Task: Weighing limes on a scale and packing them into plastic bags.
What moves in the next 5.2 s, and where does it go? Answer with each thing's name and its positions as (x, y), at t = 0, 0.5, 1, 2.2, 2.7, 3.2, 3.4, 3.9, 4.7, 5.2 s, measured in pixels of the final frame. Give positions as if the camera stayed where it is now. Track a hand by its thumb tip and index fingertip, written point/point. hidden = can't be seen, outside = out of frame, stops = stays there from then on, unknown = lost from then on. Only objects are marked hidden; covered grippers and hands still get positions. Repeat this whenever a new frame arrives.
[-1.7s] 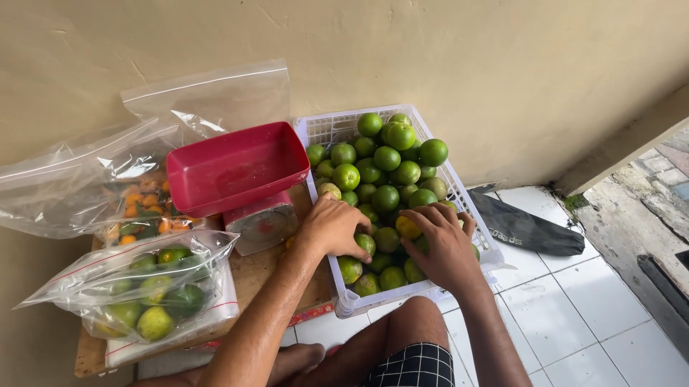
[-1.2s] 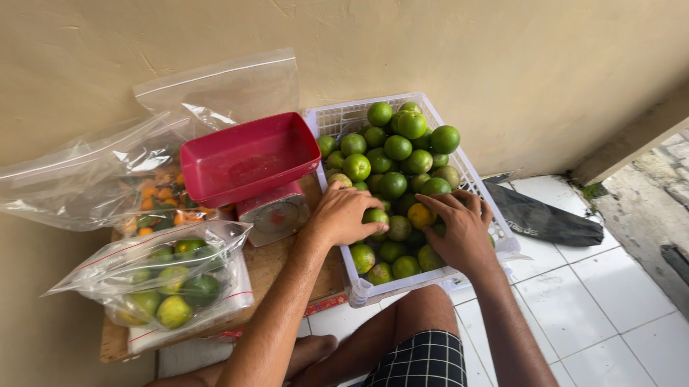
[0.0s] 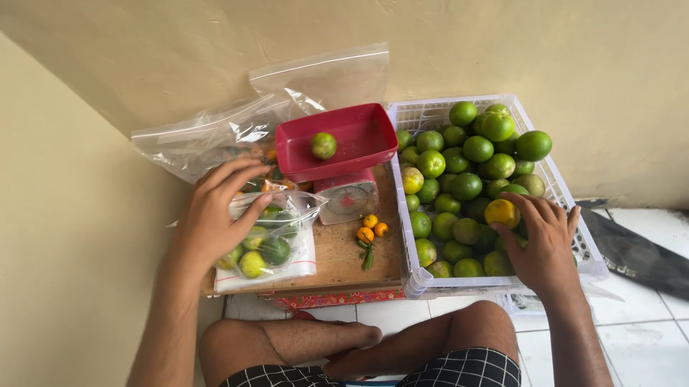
yellow lime: (501, 214) (382, 131) (363, 145) (368, 142) stops
yellow-green lime: (411, 180) (411, 180) hidden (422, 189) (430, 145) (373, 113) (363, 118) stops
large bright green lime: (431, 163) (431, 163) (431, 163) (431, 163) (431, 163) (431, 163) (431, 163) (430, 163) (384, 117) (383, 115)
left hand: (268, 194)/(268, 168) (253, 262)/(255, 239) (351, 258)/(354, 257) (351, 250)/(354, 256) (349, 250)/(353, 258) (337, 244)/(348, 253) (339, 243)/(349, 250) (340, 243)/(348, 249) (340, 245)/(348, 250) (343, 248)/(351, 252)
right hand: (497, 226)/(503, 198) (376, 141)/(372, 114) (368, 143)/(357, 132) (420, 203)/(425, 176) (427, 156)/(441, 125) (386, 120)/(387, 92) (423, 129)/(420, 111) (428, 178)/(433, 147) (383, 122)/(394, 85) (506, 144)/(517, 108)

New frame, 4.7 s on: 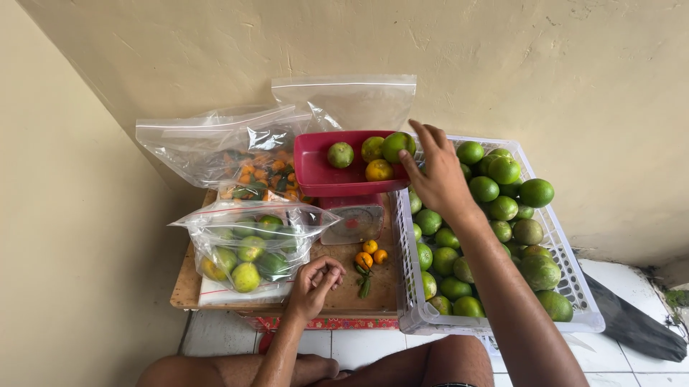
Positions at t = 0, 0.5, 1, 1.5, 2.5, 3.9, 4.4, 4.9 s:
dark green lime: hidden (472, 222) (472, 222) (473, 222) (340, 155) (348, 170) stops
green lime: (483, 189) (483, 189) (483, 189) (483, 189) (483, 189) (493, 193) (318, 153) (318, 153)
left hand: (337, 270)/(344, 276) (340, 274)/(346, 278) (493, 225)/(487, 227) (483, 235)/(474, 211) (353, 172)/(342, 140) (493, 212)/(497, 173) (323, 168)/(321, 138) (460, 203)/(468, 186)
right hand: (400, 152)/(413, 118) (508, 189)/(522, 157) (508, 180)/(517, 156) (503, 179)/(517, 153) (500, 182)/(516, 158) (499, 188)/(515, 159) stops

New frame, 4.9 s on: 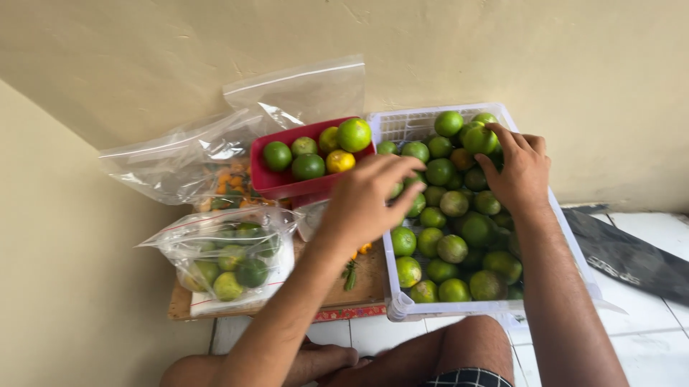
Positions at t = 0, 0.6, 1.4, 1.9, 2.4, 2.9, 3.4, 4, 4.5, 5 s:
pale brownish-green lime: (454, 204) (460, 199) (276, 170) stops
large green lime: (480, 140) (480, 140) (481, 142) (477, 142) (479, 146) (479, 146) (454, 125) (315, 138) stops
left hand: (419, 186)/(425, 167) (454, 213)/(466, 190) (297, 173)/(270, 165) (290, 194)/(273, 154) (252, 264)/(246, 230) (247, 295)/(245, 267) (230, 286)/(223, 256) (226, 299)/(219, 272) (261, 311)/(255, 284) (269, 301)/(265, 277)
right hand: (479, 159)/(491, 125) (482, 158)/(493, 123) (480, 159)/(489, 127) (476, 161)/(486, 132) (477, 163)/(488, 135) (478, 159)/(492, 135) (456, 141)/(470, 110) (327, 149)/(323, 114) (401, 177)/(396, 159) (430, 185)/(411, 192)

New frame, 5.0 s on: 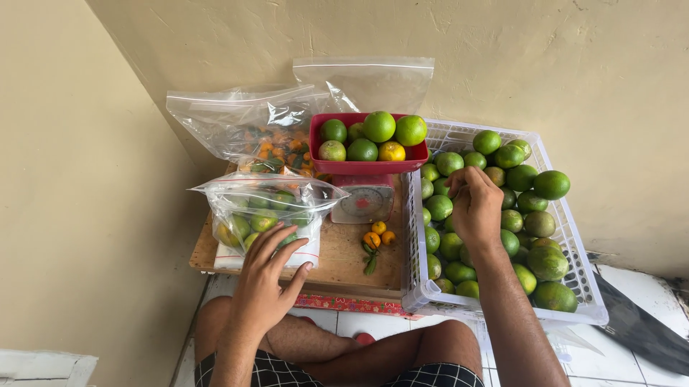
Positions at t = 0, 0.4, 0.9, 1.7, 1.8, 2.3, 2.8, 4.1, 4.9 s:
large bright green lime: (410, 130) (410, 130) (410, 130) (407, 126) (405, 127) (315, 166) (274, 208) (269, 240) (269, 240)
left hand: (307, 263)/(307, 241) (313, 260)/(312, 236) (253, 227)/(249, 226) (212, 217)/(205, 209) (220, 213)/(210, 204) (229, 232)/(207, 186) (237, 238)/(212, 189) (249, 234)/(200, 178) (252, 246)/(207, 192)
right hand: (472, 190)/(454, 192) (462, 210)/(448, 209) (454, 189)/(439, 205) (406, 137)/(416, 108) (404, 137)/(416, 106) (336, 180)/(354, 135) (294, 221)/(286, 207) (305, 226)/(294, 215) (318, 239)/(309, 224)

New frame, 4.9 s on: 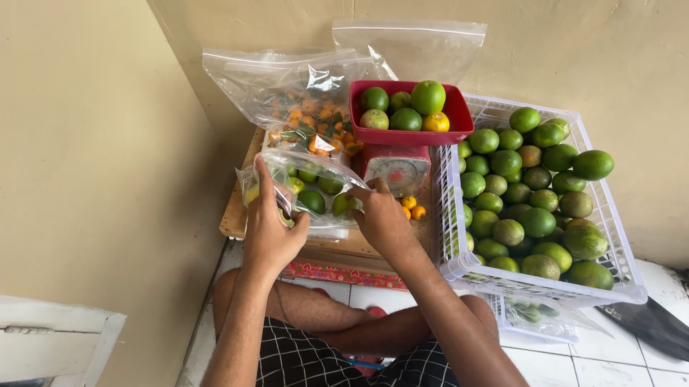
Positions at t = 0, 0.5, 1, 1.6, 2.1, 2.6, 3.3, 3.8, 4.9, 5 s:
large bright green lime: (343, 205) (343, 205) (343, 205) hidden hidden (317, 178) (321, 185) stops
dark green lime: (406, 120) (406, 120) (406, 120) (406, 120) (406, 120) (406, 120) (406, 120) (403, 119) (323, 157) (347, 172)
large green lime: (427, 97) (427, 97) (425, 97) (317, 189) (324, 188) (277, 162) (286, 169) (291, 168) stops
clear zip bag of limes: (304, 189) (302, 189) (309, 191) (290, 177) (298, 180) (283, 167) (297, 167) (301, 168) (294, 174) (300, 175)
left hand: (298, 216)/(256, 159) (293, 216)/(249, 160) (297, 206)/(286, 154) (278, 185)/(253, 127) (278, 184)/(244, 126) (263, 183)/(217, 127) (276, 195)/(241, 136) (270, 184)/(240, 128) (285, 188)/(283, 156) (283, 187)/(285, 157)
right hand: (354, 214)/(346, 198) (345, 202)/(344, 193) (414, 107)/(422, 78) (329, 209)/(314, 185) (342, 200)/(349, 188) (330, 183)/(323, 158) (360, 170)/(354, 142) (406, 121)/(411, 103) (318, 183)/(307, 168) (369, 145)/(368, 155)

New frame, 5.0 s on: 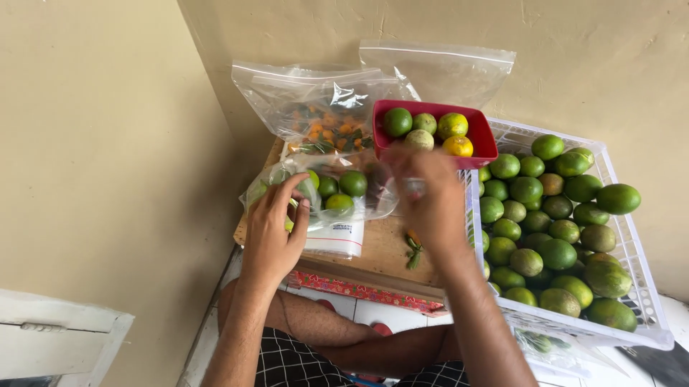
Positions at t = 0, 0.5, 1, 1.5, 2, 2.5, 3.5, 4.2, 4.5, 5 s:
dark green lime: (353, 184) (353, 184) (353, 184) (353, 184) (353, 184) (353, 184) (364, 194) (323, 176) (327, 185) (335, 188)
pale brownish-green lime: (419, 141) (420, 140) (427, 129) (461, 140) (480, 163) (473, 154) hidden (396, 227) hidden hidden
clear zip bag of limes: (321, 191) (315, 192) (318, 192) (321, 194) (322, 193) (322, 194) (318, 194) (307, 184) (299, 185) (311, 187)
left hand: (303, 202)/(307, 173) (361, 187)/(358, 167) (319, 196)/(313, 164) (317, 200)/(310, 164) (313, 199)/(305, 161) (314, 201)/(305, 163) (313, 199)/(306, 162) (285, 193)/(268, 141) (268, 192)/(237, 135) (270, 198)/(247, 142)
right hand: (393, 167)/(391, 177) (419, 141)/(431, 127) (427, 146)/(433, 107) (471, 162)/(484, 121) (467, 183)/(521, 150) (462, 167)/(496, 131) (374, 189)/(365, 183) (329, 191)/(338, 164) (344, 189)/(342, 166) (374, 181)/(371, 180)

